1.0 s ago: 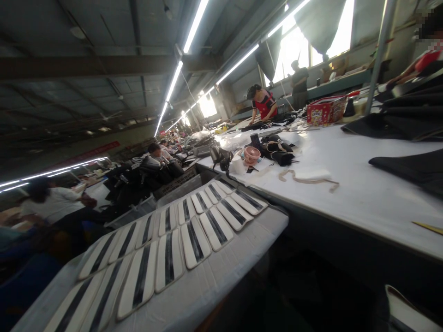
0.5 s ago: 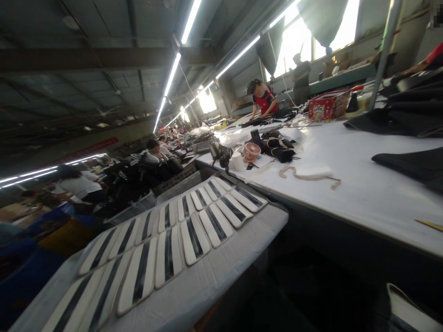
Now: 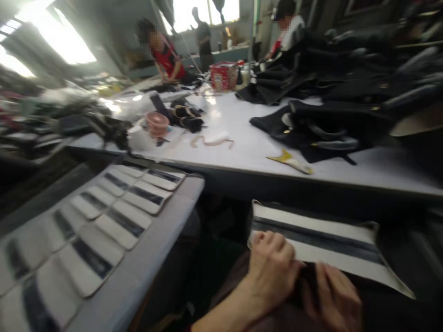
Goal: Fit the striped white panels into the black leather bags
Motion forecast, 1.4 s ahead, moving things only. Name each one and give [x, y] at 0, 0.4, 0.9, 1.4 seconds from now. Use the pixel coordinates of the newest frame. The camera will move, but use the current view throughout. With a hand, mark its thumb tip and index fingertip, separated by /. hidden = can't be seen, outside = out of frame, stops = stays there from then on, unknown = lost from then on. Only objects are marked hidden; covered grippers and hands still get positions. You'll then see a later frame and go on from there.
left hand: [306, 265]/[298, 269] [289, 259]/[287, 261] [289, 258]/[285, 263] [286, 253]/[284, 259]
right hand: [307, 280]/[319, 265] [305, 284]/[315, 268] [310, 288]/[320, 272] [297, 280]/[296, 263]

